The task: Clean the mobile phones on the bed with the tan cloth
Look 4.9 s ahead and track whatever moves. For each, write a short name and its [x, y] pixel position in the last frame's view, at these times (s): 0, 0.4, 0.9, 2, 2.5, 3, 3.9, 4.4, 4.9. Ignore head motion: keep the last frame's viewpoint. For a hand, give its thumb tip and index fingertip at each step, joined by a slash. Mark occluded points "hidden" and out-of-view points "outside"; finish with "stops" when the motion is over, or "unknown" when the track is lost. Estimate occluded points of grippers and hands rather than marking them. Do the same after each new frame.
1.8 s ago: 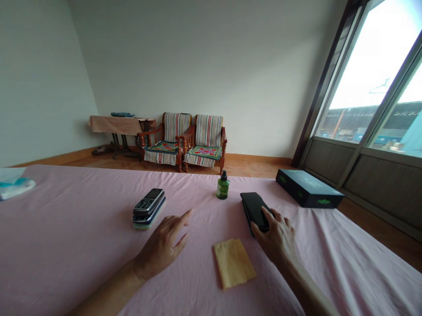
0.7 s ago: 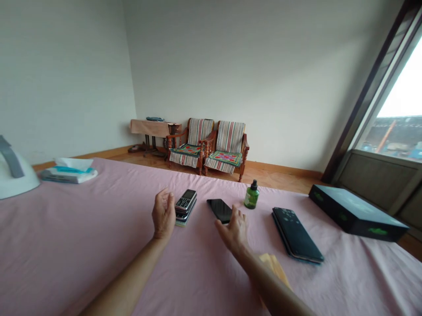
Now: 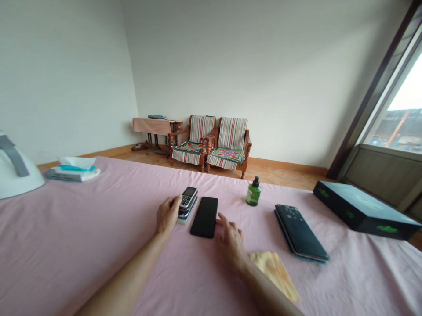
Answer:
dark smartphone with camera lenses showing: [301, 231] [301, 231] [301, 231] [271, 226] [211, 208] [211, 211] [196, 211] stops
left hand: [181, 196]/[181, 199] [181, 196]/[179, 195] [188, 198]/[184, 188] [279, 228]/[274, 231] [216, 193]/[214, 187] [214, 202]/[211, 196] [227, 206]/[225, 199] [225, 202]/[223, 196] unknown
right hand: [222, 236]/[218, 214] [224, 237]/[213, 216] [251, 232]/[245, 216] [272, 243]/[290, 213] [278, 241]/[277, 221] [279, 244]/[273, 227] [278, 245]/[269, 232] stops

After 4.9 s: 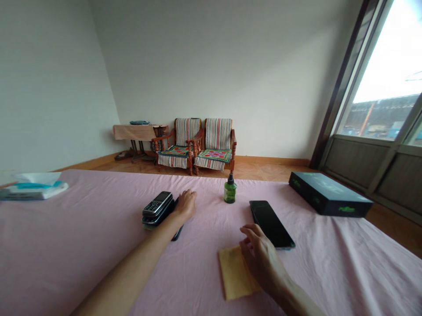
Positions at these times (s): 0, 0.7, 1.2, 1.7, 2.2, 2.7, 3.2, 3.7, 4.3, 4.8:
black smartphone with light rim: [272, 224] [272, 224] [264, 220] [229, 224] [204, 236] [182, 217] [173, 215] stops
black smartphone with blue rim: hidden hidden hidden [270, 226] [270, 226] [270, 226] [270, 226] [270, 226] [263, 219] [270, 237]
right hand: [247, 240]/[239, 232] [265, 231]/[280, 213] [265, 231]/[283, 212] [236, 242]/[247, 209] [216, 239]/[214, 244] [188, 215]/[191, 226] [177, 225]/[175, 229] [222, 224]/[220, 217] [260, 226]/[277, 210] [268, 227]/[274, 226]

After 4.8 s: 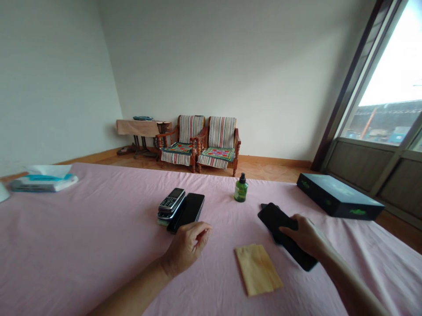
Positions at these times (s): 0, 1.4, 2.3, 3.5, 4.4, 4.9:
black smartphone with blue rim: [287, 235] [188, 210] stops
slim black smartphone: hidden [274, 224] [277, 220] [261, 231] [254, 222] [237, 203]
left hand: [208, 231]/[212, 233] [172, 205]/[172, 193] [193, 223]/[205, 212] [213, 242]/[220, 244] [215, 248]/[221, 251] [211, 248]/[220, 249]

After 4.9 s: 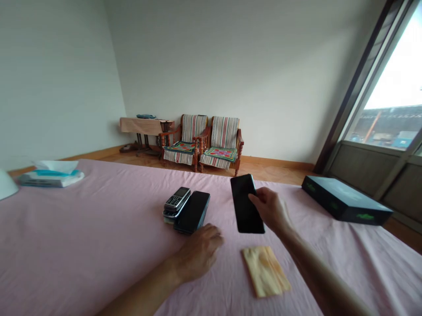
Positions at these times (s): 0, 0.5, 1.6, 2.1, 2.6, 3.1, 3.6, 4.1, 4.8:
slim black smartphone: [247, 204] hidden [199, 210] stops
tan cleaning cloth: [265, 270] [265, 270] [272, 261] [263, 235] [258, 236] [268, 243] [266, 239] stops
left hand: [218, 248]/[227, 249] [224, 272]/[221, 277] [234, 249]/[237, 255] [249, 233]/[251, 237] [238, 228]/[245, 241] [249, 241]/[248, 251] [241, 235]/[247, 236] [240, 232]/[244, 232] [240, 229]/[242, 234]

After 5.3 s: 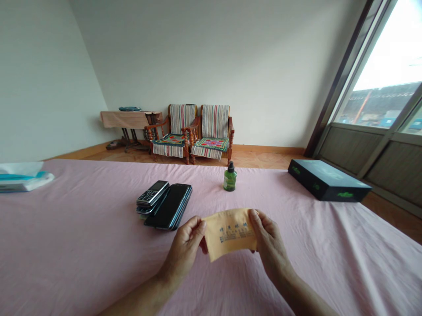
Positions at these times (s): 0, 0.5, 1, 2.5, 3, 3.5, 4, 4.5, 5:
tan cleaning cloth: [229, 233] [228, 234] [227, 234] [218, 257] [227, 256] [221, 258] [215, 271] [227, 255] [219, 241]
left hand: [211, 221]/[206, 236] [209, 222]/[206, 236] [207, 220]/[202, 232] [221, 237]/[227, 237] [222, 240]/[224, 243] [217, 250]/[213, 254] [216, 248]/[204, 262] [224, 239]/[215, 252] [216, 228]/[212, 240]
right hand: [251, 211]/[244, 226] [249, 211]/[244, 227] [249, 211]/[245, 227] [238, 220]/[232, 216] [235, 220]/[232, 234] [221, 234]/[220, 242] [222, 255]/[218, 256] [221, 239]/[230, 240] [227, 228]/[227, 233]

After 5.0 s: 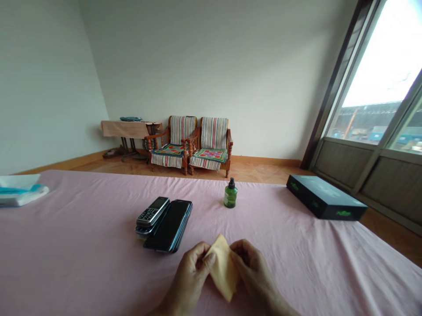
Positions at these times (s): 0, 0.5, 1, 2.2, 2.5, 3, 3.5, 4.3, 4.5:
tan cleaning cloth: [224, 266] [221, 262] [220, 260] [223, 253] [228, 216] stops
green spray bottle: [230, 195] [230, 195] [234, 207] [250, 242] [249, 241] [248, 234] stops
left hand: [221, 252]/[216, 265] [217, 256]/[217, 266] [216, 252]/[217, 266] [220, 239]/[223, 248] [228, 204]/[225, 212] stops
right hand: [231, 250]/[231, 256] [228, 192]/[236, 181] [229, 202]/[238, 184] [241, 244]/[248, 219] [242, 240]/[248, 217] [243, 235]/[249, 212] [241, 233]/[247, 211] stops

